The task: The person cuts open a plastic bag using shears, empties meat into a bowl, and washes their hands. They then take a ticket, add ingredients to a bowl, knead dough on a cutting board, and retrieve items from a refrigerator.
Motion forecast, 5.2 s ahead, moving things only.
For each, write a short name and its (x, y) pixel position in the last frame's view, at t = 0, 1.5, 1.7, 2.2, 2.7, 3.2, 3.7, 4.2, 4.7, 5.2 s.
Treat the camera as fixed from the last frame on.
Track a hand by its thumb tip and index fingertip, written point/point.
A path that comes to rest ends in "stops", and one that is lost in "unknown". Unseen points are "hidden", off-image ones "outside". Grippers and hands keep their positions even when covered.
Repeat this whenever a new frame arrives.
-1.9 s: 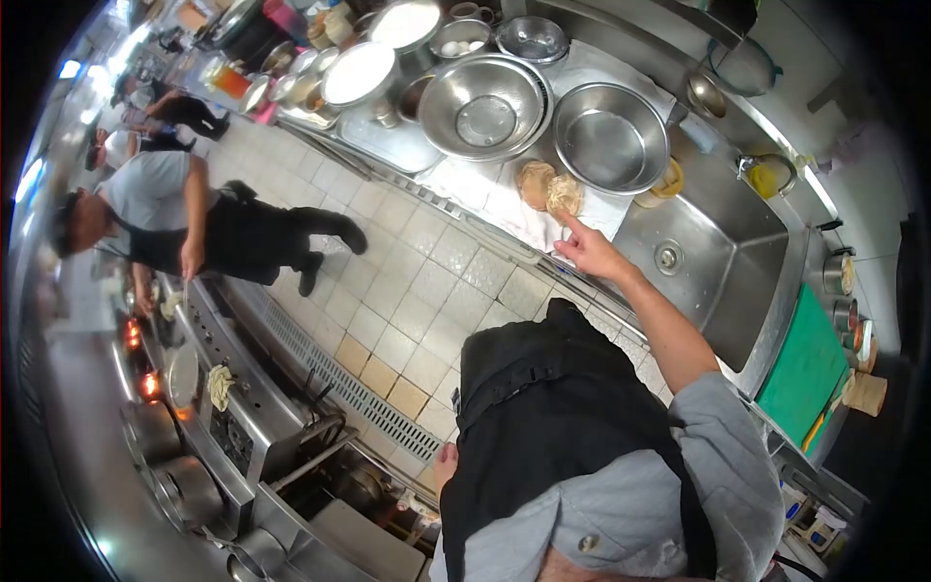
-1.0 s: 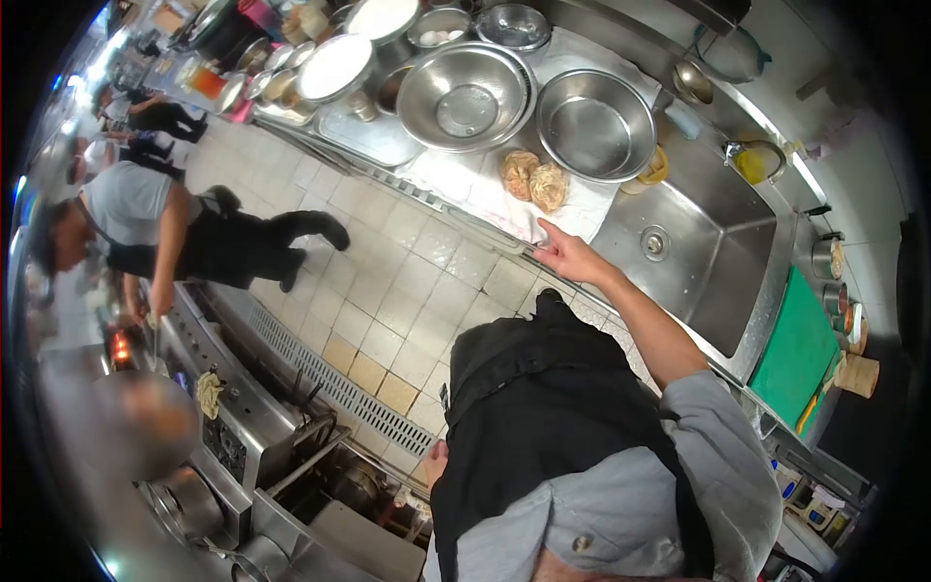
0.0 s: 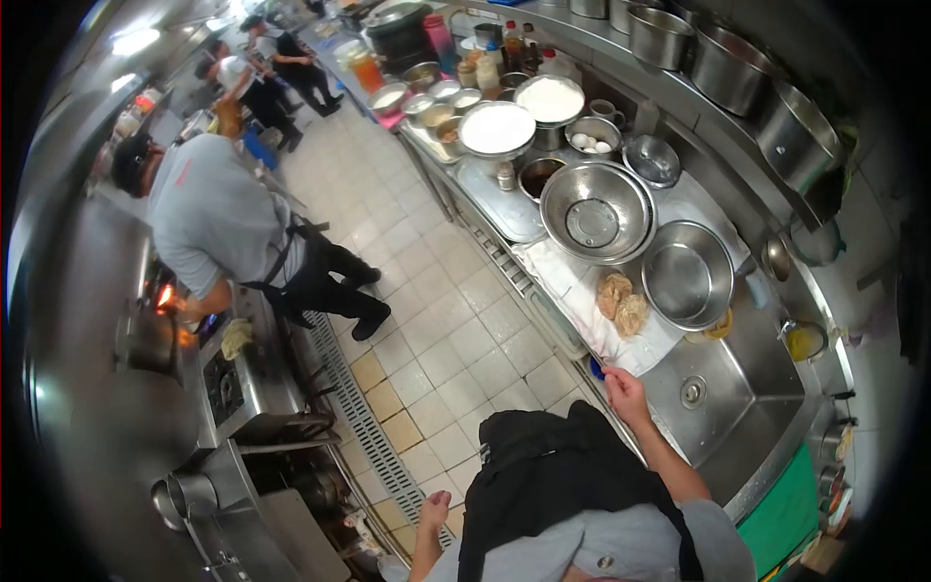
wide shallow steel bowl: (687, 276) (687, 276) (687, 276) (687, 276) (687, 276) (687, 276) (689, 276) (739, 323) (720, 289) (706, 257)
left hand: (449, 492)/(445, 492) (406, 136)/(352, 122) (432, 169)/(391, 139) outside outside/(673, 546) (495, 238)/(496, 233) (546, 241)/(551, 235) (630, 301)/(639, 282) (631, 311)/(640, 291) (623, 297)/(625, 293)
right hand: (607, 377)/(601, 371) (625, 389)/(619, 384) (627, 389)/(622, 384) (658, 386)/(652, 380) (677, 376)/(677, 364) (681, 321)/(670, 325) (682, 315)/(677, 318) (712, 366)/(710, 371) (711, 335)/(708, 339) (691, 315)/(690, 311)

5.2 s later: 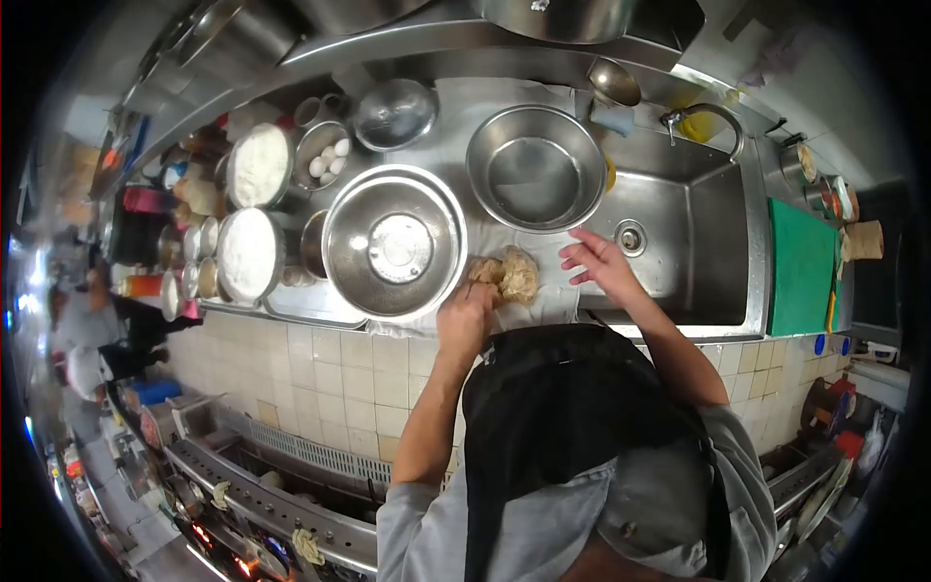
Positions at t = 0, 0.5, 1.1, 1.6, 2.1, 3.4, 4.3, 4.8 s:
wide shallow steel bowl: (535, 167) (535, 167) (546, 172) (595, 232) (560, 186) (538, 200) stops
black-handled kitchen shears: hidden hidden hidden hidden hidden hidden (672, 290) (635, 298)
plastic bag of pinkish meat: (484, 272) hidden hidden hidden (476, 292) stops
left hand: (490, 299)/(488, 294) (501, 297)/(493, 279) (568, 252)/(570, 216) (599, 232)/(576, 224) (608, 251)/(598, 245) (660, 321)/(634, 294) (683, 276)/(695, 283) (557, 308)/(541, 287)
right hand: (572, 248)/(566, 233) (529, 292)/(523, 265) (685, 314)/(681, 302) (750, 289)/(741, 283) (777, 214)/(770, 206) unknown

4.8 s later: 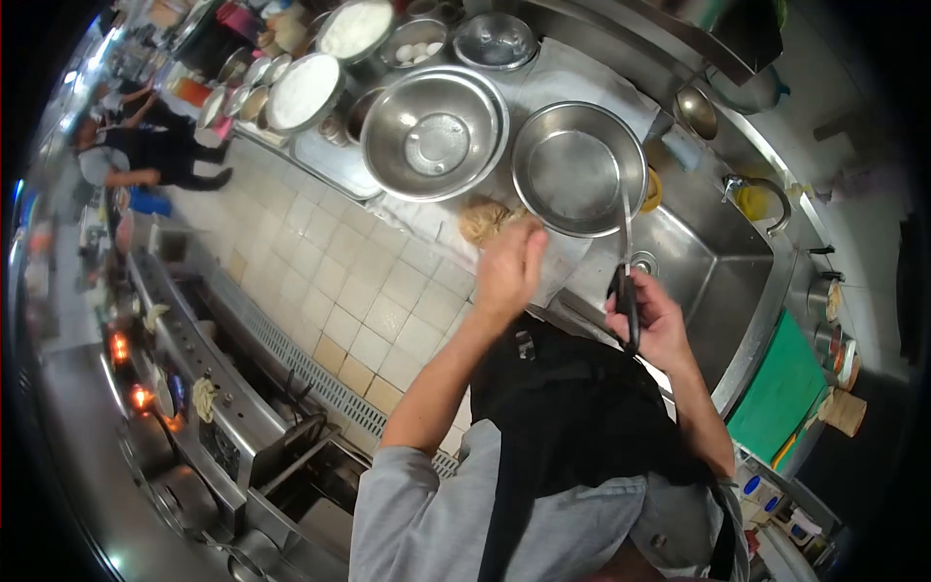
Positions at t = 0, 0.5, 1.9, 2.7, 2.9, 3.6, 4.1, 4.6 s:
black-handled kitchen shears: (627, 279) (596, 280) (578, 265) (560, 268) (567, 267) (583, 267) (562, 256) (535, 243)
plastic bag of pale meat: (518, 223) (515, 250) (530, 260) (523, 266) (532, 268) (529, 255) stops
left hand: (551, 245)/(545, 223) (515, 232)/(514, 225) (559, 231)/(563, 225) (534, 232)/(534, 230) (533, 234)/(532, 229) (507, 225)/(504, 212) (484, 232)/(482, 227) (491, 226)/(501, 220)
right hand: (608, 325)/(617, 271) (612, 315)/(612, 275) (583, 298)/(590, 243) (566, 308)/(574, 258) (575, 316)/(583, 255) (591, 305)/(598, 261) (575, 299)/(578, 242) (556, 281)/(551, 224)

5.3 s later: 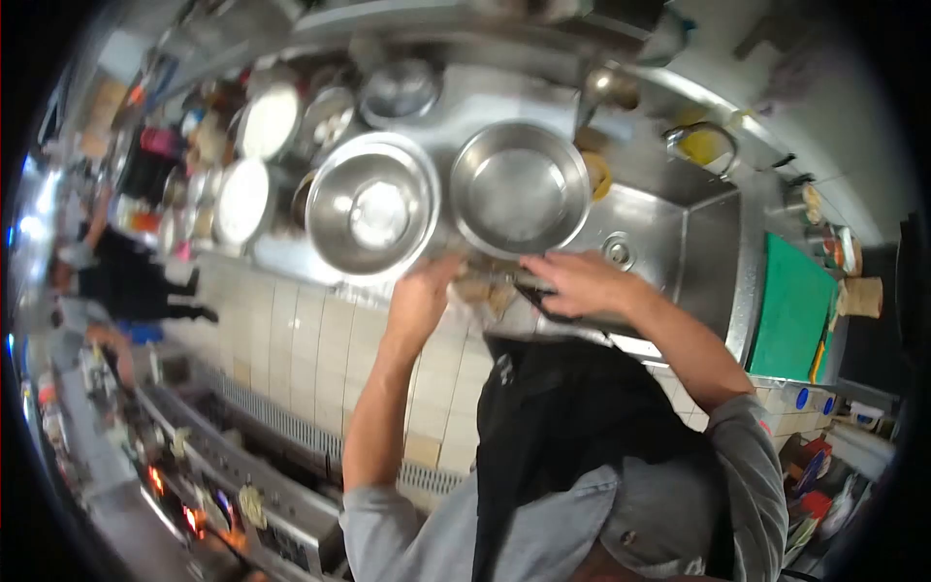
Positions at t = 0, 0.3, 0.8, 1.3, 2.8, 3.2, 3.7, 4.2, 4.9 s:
black-handled kitchen shears: (524, 281) (627, 284) hidden hidden hidden hidden hidden hidden hidden
plastic bag of pinkish meat: (470, 287) (470, 287) (470, 287) (470, 287) (470, 287) (470, 287) (451, 280) (453, 297) (535, 198)
left hand: (444, 274)/(454, 255) (590, 296)/(603, 257) (799, 34)/(782, 47) unknown
right hand: (547, 307)/(529, 262) (619, 302)/(602, 263) (789, 291)/(785, 278) (762, 287)/(755, 280) (738, 297)/(729, 294) (666, 291)/(656, 286) (545, 298)/(533, 283) (499, 293)/(490, 272) (564, 195)/(552, 181)

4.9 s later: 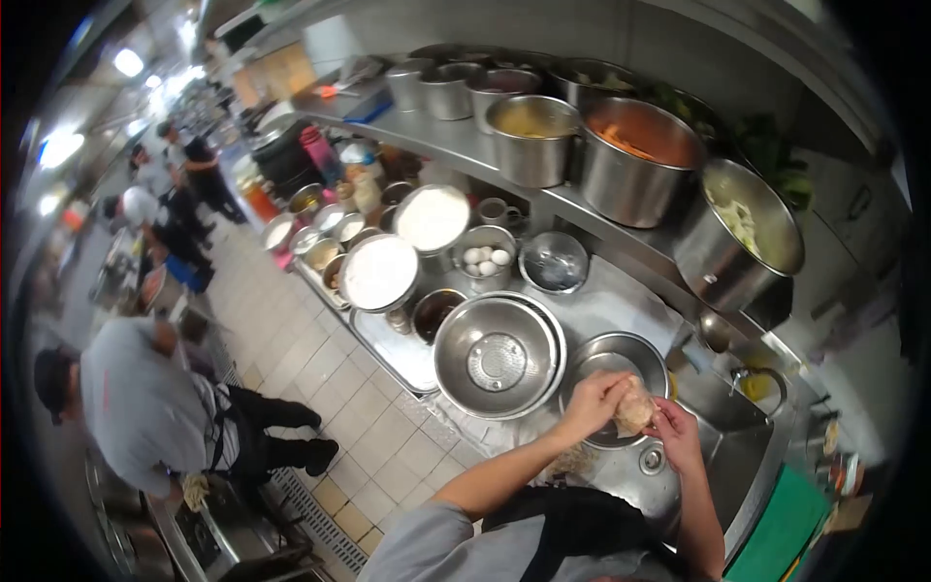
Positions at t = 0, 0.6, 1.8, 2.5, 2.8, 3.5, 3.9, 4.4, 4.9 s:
plastic bag of pinkish meat: (633, 409) (630, 389) (636, 374) (637, 377) (612, 388) (632, 388) (635, 391) (635, 410) (658, 442)
left hand: (626, 386)/(629, 372) (612, 393)/(609, 388) (624, 347)/(627, 341) (632, 363)/(630, 363) (651, 354)/(649, 354) (630, 385)/(628, 386) (633, 369)/(638, 368) (636, 406)/(645, 381) (584, 460)/(588, 450)
right hand: (655, 414)/(649, 400) (657, 389)/(654, 384) (668, 377)/(666, 368) (660, 373)/(660, 361) (640, 386)/(651, 363) (656, 376)/(652, 373) (665, 377)/(655, 374) (661, 393)/(657, 379) (681, 418)/(676, 411)

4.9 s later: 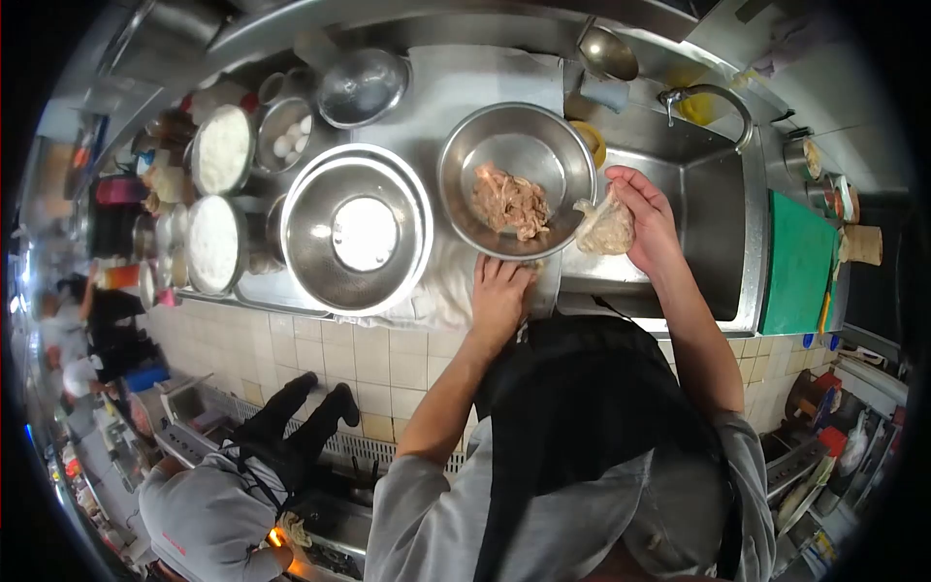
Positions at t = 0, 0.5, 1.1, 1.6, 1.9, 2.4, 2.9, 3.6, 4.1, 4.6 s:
plastic bag of pinkish meat: (605, 226) (599, 274) (580, 240) (568, 237) (559, 217) (562, 211) (568, 190) (617, 181) (772, 359) (731, 409)
plastic bag of pale meat: (513, 282) (504, 284) (504, 229) (508, 199) (506, 183) (498, 176) (501, 151) (622, 183) (772, 359) (732, 409)
left hand: (528, 283)/(526, 268) (447, 272)/(468, 253) (475, 192)/(513, 188) (476, 177)/(493, 167) (496, 202)/(472, 154) (472, 156)/(473, 151) (464, 123)/(462, 115) (605, 200)/(613, 172) (742, 266)/(736, 219) (626, 249)/(606, 244)
right hand: (620, 184)/(608, 176) (573, 237)/(561, 217) (555, 219)/(543, 193) (550, 202)/(546, 193) (544, 171)/(537, 167) (544, 166)/(533, 163) (557, 139)/(546, 134) (639, 211)/(634, 176) (782, 357)/(780, 347) (741, 403)/(738, 401)

